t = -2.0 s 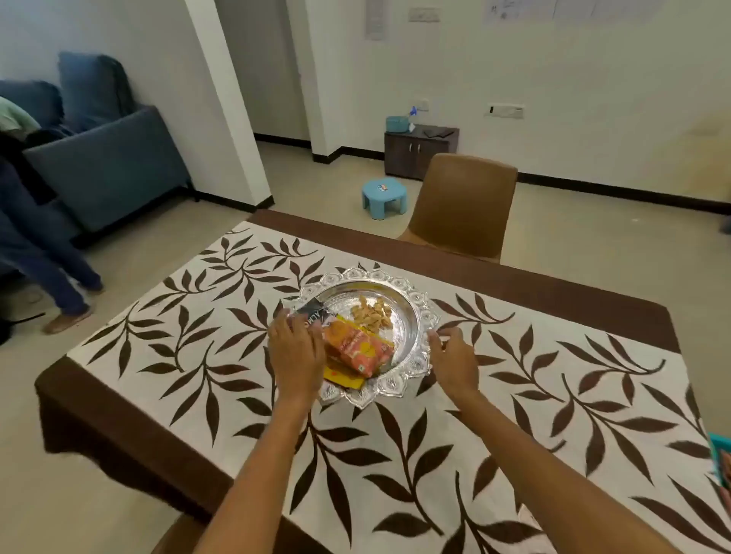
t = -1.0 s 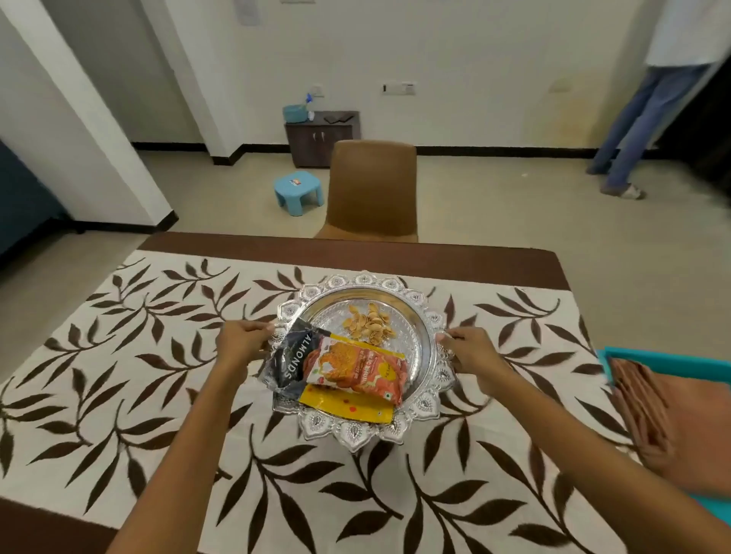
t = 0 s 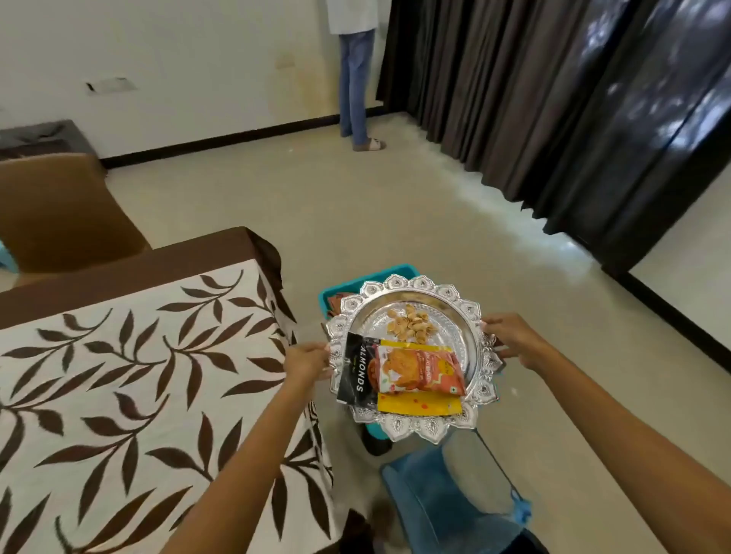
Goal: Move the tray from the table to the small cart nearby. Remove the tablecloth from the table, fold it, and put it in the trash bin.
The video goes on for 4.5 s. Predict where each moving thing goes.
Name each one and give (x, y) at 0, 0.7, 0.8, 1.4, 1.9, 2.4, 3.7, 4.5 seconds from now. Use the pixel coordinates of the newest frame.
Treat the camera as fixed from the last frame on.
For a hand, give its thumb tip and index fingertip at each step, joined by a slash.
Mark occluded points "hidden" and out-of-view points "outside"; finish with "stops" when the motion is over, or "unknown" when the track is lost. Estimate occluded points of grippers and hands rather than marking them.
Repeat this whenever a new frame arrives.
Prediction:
silver tray with snack packets: (411, 356) (419, 368) (417, 367) (411, 377) (411, 384) (411, 381) (427, 368) (427, 368)
brown and white leaf-patterned tablecloth: (131, 400) (131, 400) (131, 400) (131, 400) (131, 400) (131, 400) (131, 400) (4, 514)
left hand: (328, 352)/(330, 348) (356, 363)/(359, 361) (356, 363)/(358, 361) (356, 369)/(358, 367) (355, 378)/(356, 377) (358, 369)/(351, 366) (207, 527)/(194, 485) (197, 504)/(191, 465)
right hand: (483, 329)/(474, 324) (473, 340)/(468, 337) (471, 342)/(466, 339) (464, 354)/(462, 353) (465, 359)/(464, 359) (468, 353)/(471, 346) (221, 495)/(222, 451) (213, 471)/(210, 431)

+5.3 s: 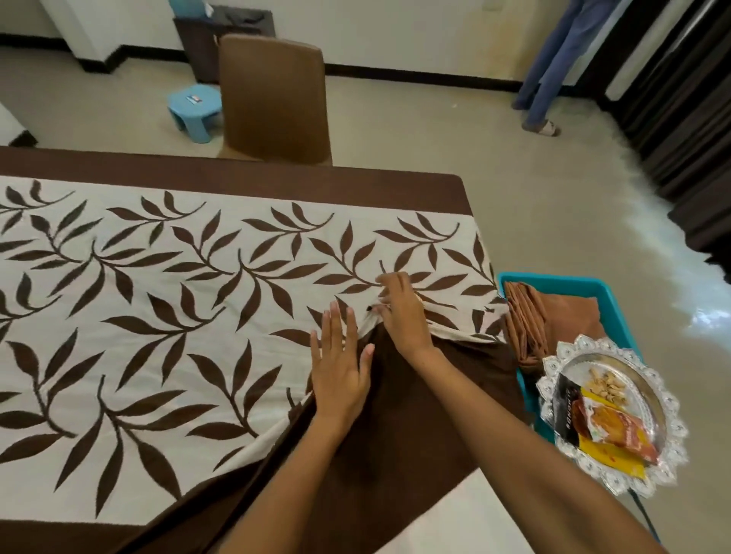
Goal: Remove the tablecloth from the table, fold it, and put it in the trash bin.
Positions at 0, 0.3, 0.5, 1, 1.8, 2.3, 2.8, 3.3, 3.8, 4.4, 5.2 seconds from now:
brown and white leaf-patterned tablecloth: (228, 343) (230, 333) (231, 330) (228, 320) (245, 294) (244, 294) (249, 298) (261, 300) (235, 300) (159, 312) (107, 339)
left hand: (367, 340)/(346, 309) (328, 332)/(313, 311) (317, 318)/(303, 295) (335, 288)/(331, 270) (337, 274)/(327, 252) (344, 275)/(336, 256) (342, 273)/(333, 258) (337, 269)/(339, 263) (318, 260)/(321, 244) (213, 294)/(195, 282) (129, 312)/(96, 303)
right hand: (378, 307)/(376, 282) (377, 316)/(389, 289) (374, 319)/(383, 293) (373, 286)/(377, 274) (378, 228)/(372, 227) (373, 234)/(392, 204) (394, 246)/(422, 224) (387, 268)/(411, 250) (324, 268)/(327, 237) (244, 299)/(250, 244) (177, 294)/(175, 285)

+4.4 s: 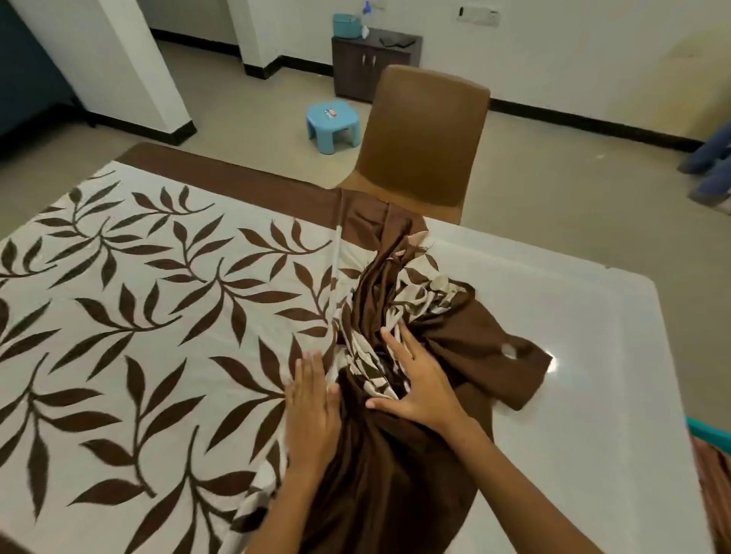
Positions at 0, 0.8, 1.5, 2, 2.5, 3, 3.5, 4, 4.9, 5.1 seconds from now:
brown and white leaf-patterned tablecloth: (257, 337) (204, 350) (241, 352) (227, 352) (194, 354) (192, 352) (192, 352) (192, 352) (192, 352) (192, 358)
left hand: (332, 381)/(313, 351) (240, 378)/(212, 354) (136, 404)/(109, 382) (142, 414)/(140, 399) outside unknown
right hand: (365, 398)/(385, 325) (290, 358)/(289, 342) (263, 361)/(281, 336) (273, 356)/(289, 330) outside unknown

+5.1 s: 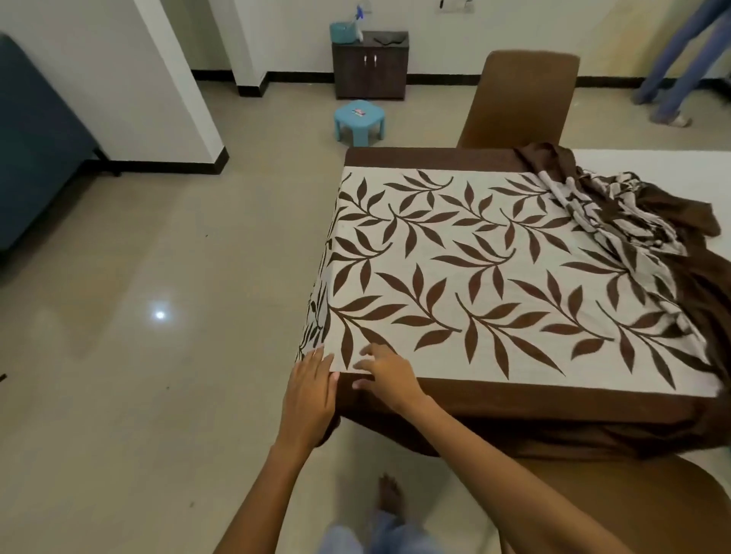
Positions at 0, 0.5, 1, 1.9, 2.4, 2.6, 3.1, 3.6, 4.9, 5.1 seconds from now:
brown and white leaf-patterned tablecloth: (508, 291) (505, 295) (506, 303) (499, 275) (493, 269) (494, 263) (502, 287) (498, 263) (474, 252) (475, 277)
left hand: (332, 371)/(332, 358) (369, 355)/(361, 327) (431, 314)/(419, 292) (506, 274)/(494, 257) (564, 257)/(551, 238) (593, 238)/(581, 219) (631, 255)/(631, 241) (625, 248)/(626, 226) (609, 195)/(599, 182) (631, 237)/(625, 226)
right hand: (354, 379)/(354, 361) (389, 355)/(391, 348) (447, 305)/(464, 284) (590, 243)/(590, 225) (597, 250)/(587, 226) (635, 223)/(631, 192) (622, 297)/(688, 284) (664, 239)/(676, 216) (610, 249)/(632, 205) (600, 270)/(637, 234)

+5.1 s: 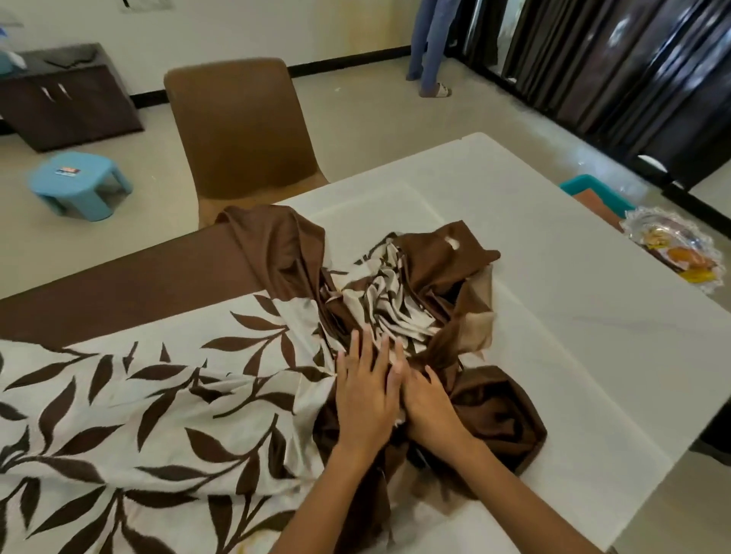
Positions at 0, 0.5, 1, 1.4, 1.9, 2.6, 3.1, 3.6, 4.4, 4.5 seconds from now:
brown and white leaf-patterned tablecloth: (280, 383) (271, 413) (255, 433) (218, 417) (138, 401) (274, 425) (305, 428) (387, 418) (377, 394) (374, 397)
left hand: (392, 360)/(384, 330) (387, 390)/(385, 374) (249, 444)/(259, 415) outside outside (244, 411)/(244, 373) (226, 413)/(216, 382) (387, 397)/(370, 353) (394, 383)/(367, 341) (387, 381)/(357, 339)
right hand: (381, 405)/(401, 337) (394, 435)/(393, 357) (307, 432)/(293, 387) (17, 462)/(20, 441) (26, 426)/(13, 428) (359, 392)/(347, 390) (270, 398)/(262, 384) (450, 398)/(439, 362) (313, 309)/(308, 279) (325, 300)/(320, 292)

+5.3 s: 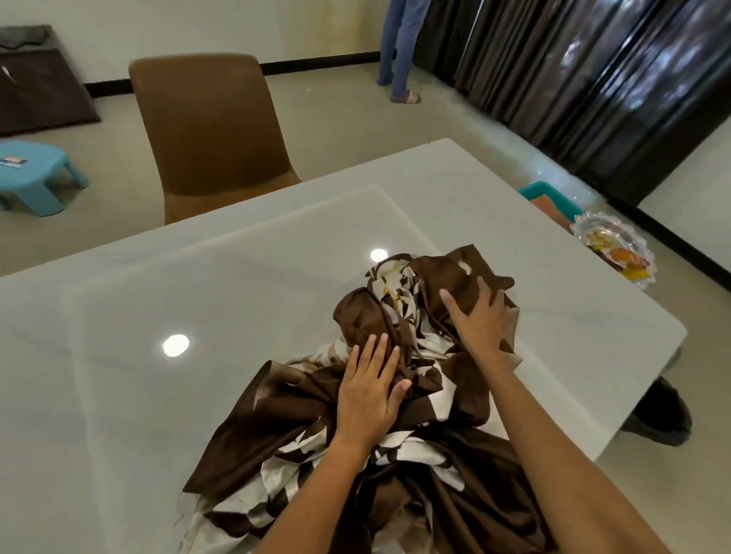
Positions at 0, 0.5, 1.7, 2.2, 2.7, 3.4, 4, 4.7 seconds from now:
brown and white leaf-patterned tablecloth: (388, 417) (379, 418) (368, 435) (340, 447) (359, 432) (373, 415) (372, 420) (373, 513)
left hand: (405, 371)/(395, 353) (399, 368)/(374, 330) (381, 364)/(381, 337) (321, 477)/(288, 422) (325, 454)/(267, 399) (362, 400)/(341, 351) (363, 394)/(356, 353) (341, 490)/(342, 446)
right hand: (443, 290)/(476, 284) (414, 326)/(405, 319) (402, 387)/(416, 338) (370, 363)/(368, 342) (367, 369)/(363, 355) (353, 413)/(367, 339) (356, 412)/(354, 372) outside/(374, 421)

